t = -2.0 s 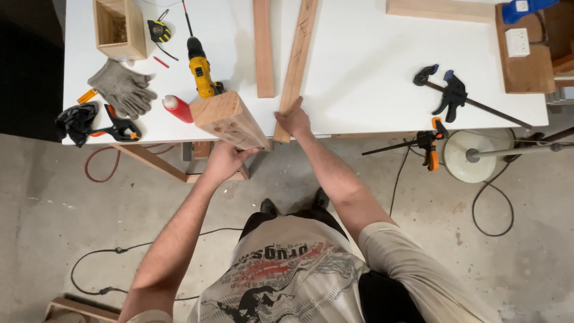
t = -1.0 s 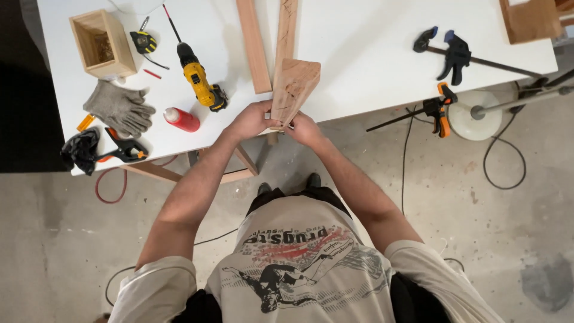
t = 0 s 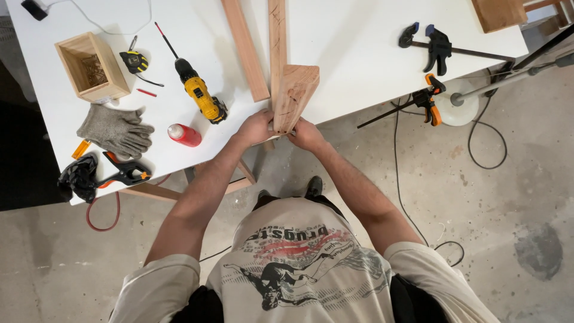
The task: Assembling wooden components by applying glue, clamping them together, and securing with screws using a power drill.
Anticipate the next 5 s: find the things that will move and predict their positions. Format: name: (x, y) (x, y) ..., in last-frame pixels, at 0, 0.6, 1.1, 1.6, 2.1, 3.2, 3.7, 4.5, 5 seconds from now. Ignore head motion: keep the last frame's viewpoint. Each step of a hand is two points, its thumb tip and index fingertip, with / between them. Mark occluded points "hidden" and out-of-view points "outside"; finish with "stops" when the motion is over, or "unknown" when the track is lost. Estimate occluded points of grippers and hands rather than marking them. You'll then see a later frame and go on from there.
short thick wooden post: (294, 97) (294, 105) (288, 107) (294, 109) (323, 98) (314, 98) (309, 96) (312, 102) (315, 109)
black and orange bar clamp: (414, 100) (414, 100) (414, 100) (414, 100) (423, 100) (398, 142) outside (429, 22) (429, 34)
left hand: (279, 134)/(277, 118) (277, 134)/(274, 123) (276, 132)/(274, 122) (297, 110)/(293, 68) (304, 103)/(303, 87) (288, 96)/(284, 90) (297, 81)/(297, 71) (300, 77)/(302, 69) (302, 76)/(310, 64)
right hand: (286, 134)/(289, 124) (287, 134)/(290, 129) (287, 133)/(291, 131) (287, 135)/(292, 132) (422, 109)/(432, 116) (402, 137)/(401, 139) outside (376, 84)/(373, 92) (341, 127)/(341, 128)

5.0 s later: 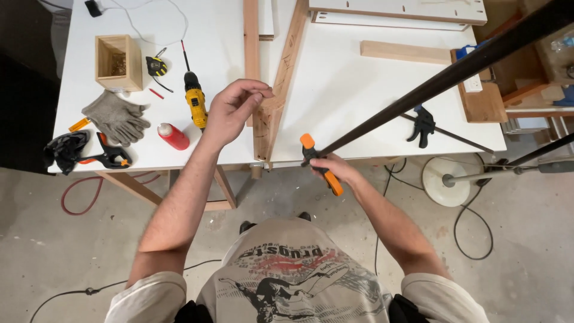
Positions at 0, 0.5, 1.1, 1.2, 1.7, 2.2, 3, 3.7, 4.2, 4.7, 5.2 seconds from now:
short thick wooden post: (265, 126) (272, 121) (273, 115) (273, 114) (274, 120) (271, 122) (270, 122) (270, 123) (268, 125) (270, 125) (273, 126)
black and orange bar clamp: (404, 105) (307, 132) (313, 117) (313, 115) (306, 114) (299, 118) (297, 119) (297, 118) (294, 125) (296, 124) (302, 123)
left hand: (260, 96)/(268, 87) (268, 98)/(268, 75) (270, 94)/(269, 76) (268, 95)/(267, 78) (271, 103)/(269, 92) (267, 108)/(266, 99) (268, 110)/(266, 100) (267, 110)/(265, 102) (267, 113)/(265, 104) (271, 113)/(268, 104) (273, 116)/(273, 105)
right hand: (306, 161)/(309, 163) (305, 190)/(307, 190) (306, 187)/(309, 188) (306, 184)/(309, 186) (286, 171)/(291, 169) (283, 173)/(288, 169) (284, 170)/(291, 172) (282, 171)/(292, 170) (284, 173)/(296, 174) (285, 170)/(298, 171) (292, 172)/(295, 168)

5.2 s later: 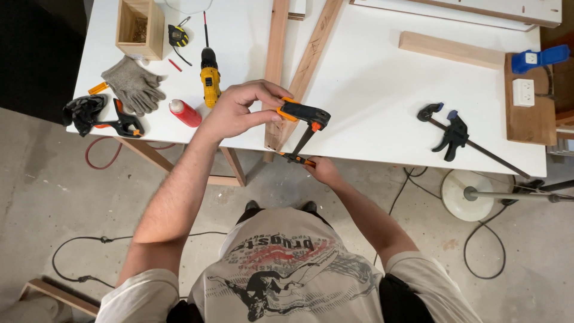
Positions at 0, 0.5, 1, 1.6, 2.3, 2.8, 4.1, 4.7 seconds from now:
left hand: (281, 118)/(282, 106) (273, 114)/(272, 103) (272, 113)/(271, 103) (267, 113)/(265, 103) (273, 113)/(271, 101) (272, 113)/(271, 101) (263, 148)/(266, 139) (260, 141)/(265, 135)
right hand: (301, 166)/(306, 161) (296, 155)/(297, 164) (287, 162)/(299, 160) (289, 161)/(302, 166) (287, 162)/(301, 163) (294, 168)/(304, 158) (272, 153)/(281, 140) (273, 150)/(283, 145)

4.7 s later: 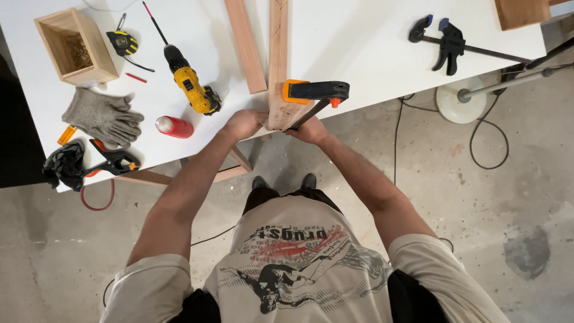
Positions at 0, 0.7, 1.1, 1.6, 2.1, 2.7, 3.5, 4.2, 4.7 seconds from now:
short thick wooden post: (287, 108) (283, 114) (282, 114) (281, 113) (289, 120) (285, 114) (286, 109) (290, 108) (292, 109)
black and orange bar clamp: (321, 102) (316, 110) (315, 111) (313, 107) (322, 115) (318, 110) (315, 106) (322, 105) (327, 106)
left hand: (265, 125)/(268, 117) (264, 120)/(270, 121) (268, 118)/(271, 121) (275, 131)/(273, 116) (274, 131)/(273, 125) (272, 130)/(269, 116) (270, 132)/(269, 121) (268, 126)/(270, 125) (267, 125)/(268, 123)
right hand: (284, 130)/(290, 120) (281, 129)/(285, 116) (288, 125)/(284, 118) (290, 121)/(293, 120) (303, 106)/(292, 112) (281, 134)/(286, 118) (298, 134)/(301, 128) (287, 132)/(285, 133) (287, 133)/(288, 137)

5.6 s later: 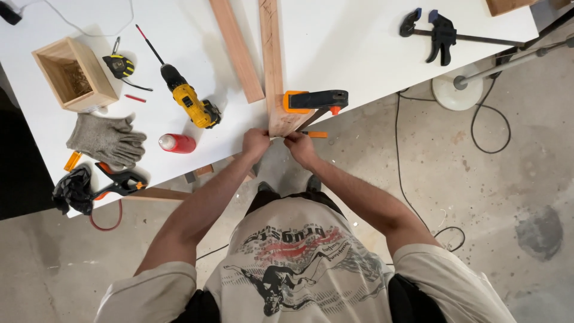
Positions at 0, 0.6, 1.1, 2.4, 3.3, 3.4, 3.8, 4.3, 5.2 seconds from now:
left hand: (267, 136)/(270, 139) (271, 139)/(272, 140) (269, 142)/(271, 138) (271, 139)/(273, 121) (273, 139)/(272, 125) (273, 138)/(270, 125) (273, 138)/(270, 126) (271, 137)/(270, 123) (267, 138)/(260, 125)
right hand: (285, 140)/(282, 133) (286, 140)/(283, 134) (282, 143)/(285, 141) (283, 121)/(283, 126) (282, 137)/(296, 136) (282, 139)/(292, 136) (283, 138)/(291, 136) (284, 138)/(289, 130) (286, 149)/(284, 126)

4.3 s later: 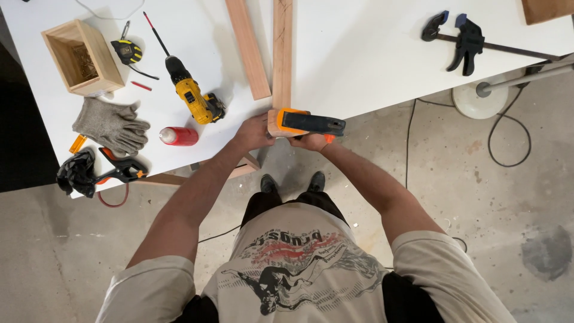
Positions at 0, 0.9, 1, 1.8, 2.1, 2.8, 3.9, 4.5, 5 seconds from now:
short thick wooden post: (283, 124) (292, 127) (294, 126) (284, 137) stops
black and orange bar clamp: (317, 126) (323, 130) (325, 129) (312, 142) stops
crumpled black rag: (77, 172) (77, 172) (77, 172) (77, 172) (79, 174) (174, 200) (272, 152) (252, 177) (221, 194)
left hand: (276, 139)/(277, 124) (273, 139)/(267, 124) (273, 139)/(267, 126) (260, 189)/(258, 191) (108, 183)/(93, 181) (167, 200)/(161, 193) (343, 141)/(343, 118) (345, 138)/(347, 110) (196, 183)/(218, 176)
right hand: (290, 140)/(296, 132) (290, 152)/(291, 128) (291, 152)/(291, 129) (288, 190)/(289, 187) (257, 201)/(259, 199) (179, 211)/(181, 198) (285, 150)/(290, 144) (262, 167)/(262, 156) (217, 200)/(226, 175)

